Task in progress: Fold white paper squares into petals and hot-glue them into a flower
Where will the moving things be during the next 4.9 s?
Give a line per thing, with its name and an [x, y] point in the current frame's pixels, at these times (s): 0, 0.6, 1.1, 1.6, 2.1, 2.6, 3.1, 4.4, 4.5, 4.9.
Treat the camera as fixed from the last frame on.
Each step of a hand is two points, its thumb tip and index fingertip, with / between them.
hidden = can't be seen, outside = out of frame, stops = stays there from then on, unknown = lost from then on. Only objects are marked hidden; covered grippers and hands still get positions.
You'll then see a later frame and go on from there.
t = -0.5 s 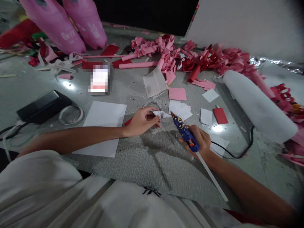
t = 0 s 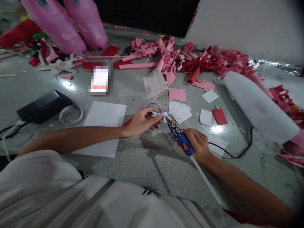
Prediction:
blue hot glue gun: [181, 137] [181, 137] [183, 136] [194, 133] [191, 136] [191, 137] [190, 138] [187, 136] [189, 136] [190, 136]
left hand: [164, 117]/[161, 118] [163, 119]/[162, 119] [162, 119]/[161, 118] [156, 125]/[162, 124] [155, 127]/[162, 124] [154, 127]/[162, 125] [155, 126]/[162, 123] [157, 125]/[161, 122] stops
right hand: [176, 140]/[178, 133] [177, 139]/[179, 134] [178, 140]/[181, 134] [189, 139]/[189, 141] [186, 141]/[186, 138] [186, 141]/[186, 137] [185, 143]/[185, 138] [181, 140]/[184, 137] [182, 139]/[186, 136] [184, 139]/[187, 137]

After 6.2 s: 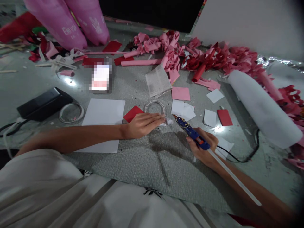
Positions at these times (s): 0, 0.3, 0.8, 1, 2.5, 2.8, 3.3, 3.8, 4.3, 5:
blue hot glue gun: [192, 132] [191, 132] [191, 131] [191, 131] [194, 118] [186, 123] stops
white folded paper flower: [167, 121] [167, 122] [166, 120] [166, 120] [165, 122] [168, 122] [167, 126] [165, 130] [167, 126] [166, 124]
left hand: [158, 125]/[167, 122] [157, 123]/[167, 120] [158, 121]/[168, 111] [158, 121]/[168, 112] [165, 126]/[161, 122] [163, 124]/[163, 121] [165, 134]/[165, 124] [162, 135]/[167, 130] [164, 130]/[165, 117] [163, 129]/[164, 115]
right hand: [186, 135]/[188, 134] [185, 135]/[188, 135] [185, 135]/[188, 134] [185, 135]/[188, 134] [193, 127]/[197, 112] [193, 132]/[191, 111] [178, 130]/[172, 123] [170, 130]/[166, 129] [170, 127]/[170, 129] [165, 130]/[167, 128]

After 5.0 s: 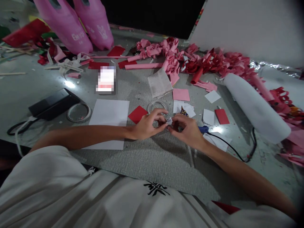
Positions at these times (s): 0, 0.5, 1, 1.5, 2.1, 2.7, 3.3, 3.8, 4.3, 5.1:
left hand: [166, 126]/[167, 113] [167, 126]/[167, 113] [166, 126]/[166, 113] [166, 128]/[167, 115] [166, 128]/[166, 116] [165, 120]/[163, 109] [164, 123]/[166, 124] [165, 125]/[166, 128] [165, 126]/[167, 129] [166, 123]/[169, 112]
right hand: [168, 128]/[170, 126] [171, 125]/[171, 125] [170, 127]/[170, 123] [172, 127]/[172, 128] [171, 128]/[173, 129] [173, 123]/[172, 120] [172, 126]/[171, 124] [173, 127]/[168, 125] [174, 127]/[169, 126] [173, 121]/[174, 116]

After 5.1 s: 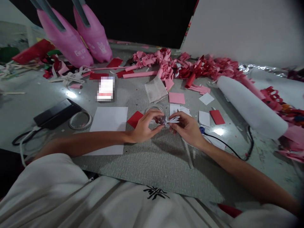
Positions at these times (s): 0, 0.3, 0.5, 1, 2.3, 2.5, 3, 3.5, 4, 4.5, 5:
white folded paper flower: [168, 122] [168, 121] [168, 120] [169, 121] [167, 124] [167, 125] [169, 126] [167, 127] [167, 126] [167, 124] [167, 128]
left hand: [163, 126]/[165, 115] [164, 127]/[163, 112] [164, 125]/[165, 116] [167, 130]/[168, 114] [166, 131]/[167, 123] [166, 132]/[166, 124] [166, 134]/[168, 130] [164, 132]/[167, 129] [164, 130]/[167, 127] [168, 131]/[169, 122] [166, 133]/[167, 126]
right hand: [169, 124]/[170, 119] [169, 123]/[170, 119] [171, 122]/[171, 117] [171, 123]/[174, 115] [169, 125]/[169, 127] [170, 127]/[170, 127] [173, 126]/[170, 124] [172, 127]/[169, 124] [172, 125]/[170, 124] [173, 127]/[170, 122] [172, 127]/[169, 126]

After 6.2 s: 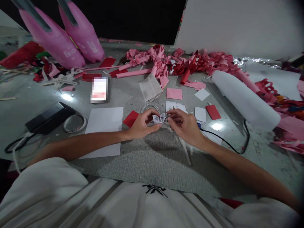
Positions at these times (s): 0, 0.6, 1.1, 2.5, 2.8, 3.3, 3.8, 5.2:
right hand: [168, 119]/[166, 114] [167, 125]/[165, 125] [166, 127]/[165, 118] [169, 126]/[162, 118] [169, 127]/[160, 120] [168, 127]/[162, 118] [167, 128]/[159, 118] [167, 124]/[163, 120]

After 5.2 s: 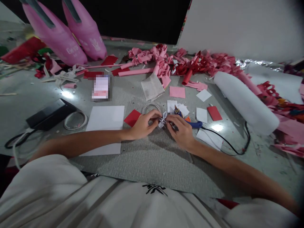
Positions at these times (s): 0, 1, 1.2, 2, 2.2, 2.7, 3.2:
left hand: [159, 121]/[162, 118] [157, 109]/[157, 108] [131, 81]/[128, 82] [157, 114]/[160, 112] [161, 122]/[164, 119] [159, 125]/[161, 124] [160, 125]/[161, 125]
right hand: [168, 124]/[164, 120] [168, 123]/[165, 123] [167, 124]/[165, 122] [168, 123]/[166, 122] [168, 123]/[165, 122] [167, 127]/[162, 126] [166, 127]/[161, 126]

